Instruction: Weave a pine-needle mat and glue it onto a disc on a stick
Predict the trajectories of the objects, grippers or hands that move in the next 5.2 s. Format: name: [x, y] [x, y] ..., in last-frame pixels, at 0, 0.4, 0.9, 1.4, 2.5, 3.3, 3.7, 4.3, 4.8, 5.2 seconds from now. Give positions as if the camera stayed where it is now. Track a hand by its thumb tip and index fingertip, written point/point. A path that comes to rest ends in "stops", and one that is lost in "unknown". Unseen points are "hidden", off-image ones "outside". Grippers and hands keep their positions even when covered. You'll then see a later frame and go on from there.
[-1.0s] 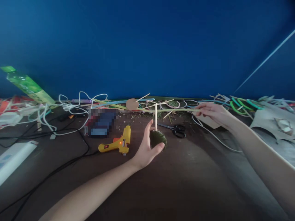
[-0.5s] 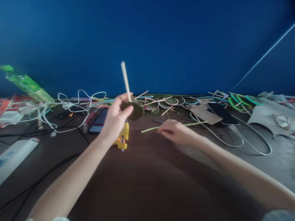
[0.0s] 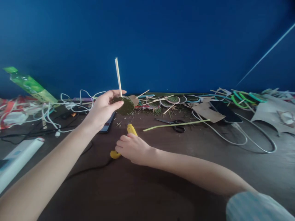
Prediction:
green pine-needle disc on a stick: [124, 106] [132, 109] [148, 122] [145, 122] [150, 132] [152, 134] stops
yellow hot glue gun: [129, 136] [170, 146] [185, 139] [187, 134] [181, 126] [179, 128] stops
left hand: [125, 103]/[127, 93] [132, 106]/[133, 98] [149, 119]/[149, 115] [145, 122]/[146, 118] [149, 133]/[149, 130] [151, 134]/[150, 131] [151, 134]/[150, 131] [150, 135]/[149, 130] [149, 134]/[147, 130] [147, 134]/[146, 130]
right hand: [125, 154]/[122, 153] [180, 160]/[167, 161] [192, 156]/[193, 147] [194, 149]/[191, 143] [178, 135]/[176, 136] [174, 137]/[176, 139] stops

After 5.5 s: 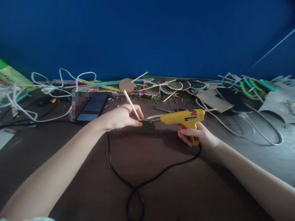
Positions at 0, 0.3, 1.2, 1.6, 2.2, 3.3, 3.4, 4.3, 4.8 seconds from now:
green pine-needle disc on a stick: [146, 126] [146, 126] [144, 125] [143, 125] [142, 124] [139, 107] [138, 103] [138, 103] [136, 104]
yellow hot glue gun: [187, 120] [187, 120] [186, 120] [186, 120] [185, 121] [186, 119] [187, 120] [189, 128] [187, 127]
left hand: [143, 125]/[141, 120] [142, 124]/[139, 120] [140, 124]/[137, 119] [139, 124]/[136, 119] [139, 123]/[135, 118] [133, 107]/[127, 101] [131, 102]/[125, 97] [133, 101]/[126, 97] [135, 100]/[128, 96]
right hand: [180, 131]/[182, 132] [180, 131]/[181, 132] [180, 131]/[181, 132] [180, 132]/[182, 133] [180, 133]/[183, 133] [178, 127]/[176, 129] [178, 125]/[176, 127] [185, 127]/[197, 141] [159, 111]/[156, 114]

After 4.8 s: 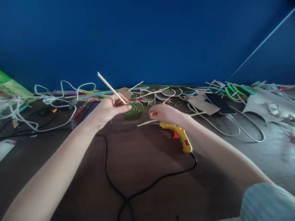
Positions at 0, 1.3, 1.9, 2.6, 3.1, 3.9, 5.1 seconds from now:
green pine-needle disc on a stick: [134, 110] [139, 112] [139, 112] [139, 113] [139, 114] [139, 113] [136, 107]
long light-green strip: [152, 122] [151, 100] [151, 101] [150, 101] [150, 102] [150, 102] [158, 116]
left hand: [133, 108]/[127, 104] [138, 109]/[133, 99] [138, 110]/[134, 102] [139, 109]/[133, 102] [138, 110]/[131, 103] [135, 106]/[131, 101] [129, 98]/[124, 97]
right hand: [154, 116]/[152, 119] [154, 100]/[152, 101] [154, 101]/[152, 102] [153, 102]/[152, 103] [154, 102]/[151, 104] [152, 103]/[151, 105] [150, 103]/[152, 105]

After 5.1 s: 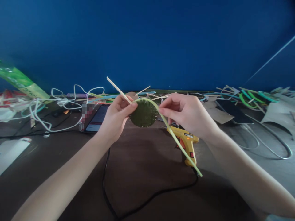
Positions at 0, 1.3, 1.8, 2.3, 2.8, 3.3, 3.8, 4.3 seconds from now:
long light-green strip: [167, 125] [162, 130] stops
left hand: [137, 104]/[132, 103] [135, 103]/[130, 103] [137, 105]/[131, 105] [131, 101]/[130, 106] [132, 104]/[131, 105] stops
right hand: [159, 110]/[161, 112] [155, 113]/[159, 111] [155, 111]/[159, 110] [157, 113]/[158, 113] [157, 115]/[156, 116] [157, 115]/[155, 116] [156, 116]/[154, 118] [155, 117]/[154, 120]

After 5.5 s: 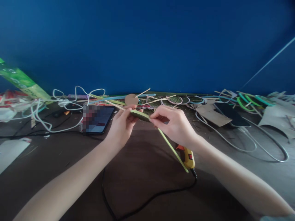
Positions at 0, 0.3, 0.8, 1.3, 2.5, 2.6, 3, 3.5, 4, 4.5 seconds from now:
long light-green strip: [161, 131] [161, 131] [146, 117] stops
left hand: [131, 108]/[134, 107] [130, 107]/[134, 108] [132, 106]/[138, 105] [133, 106]/[141, 103] [134, 104]/[141, 107] stops

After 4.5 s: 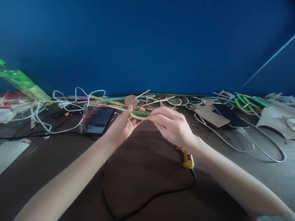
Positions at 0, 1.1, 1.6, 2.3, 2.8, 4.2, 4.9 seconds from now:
green pine-needle disc on a stick: [141, 114] [140, 114] [140, 114] [140, 114] [140, 115] [150, 127] [142, 123]
long light-green strip: [145, 118] [145, 117] [145, 117] [145, 116] [145, 116] [148, 118] [155, 113]
left hand: [135, 107]/[140, 108] [136, 109]/[141, 111] [136, 109]/[142, 112] [134, 108]/[143, 113] [137, 111]/[143, 113] [147, 123]/[149, 124] [140, 117]/[138, 123]
right hand: [155, 118]/[150, 124] [154, 117]/[150, 121] [155, 117]/[150, 120] [155, 117]/[150, 120] [155, 116]/[150, 120] [154, 117]/[150, 119] [164, 114]/[154, 110]

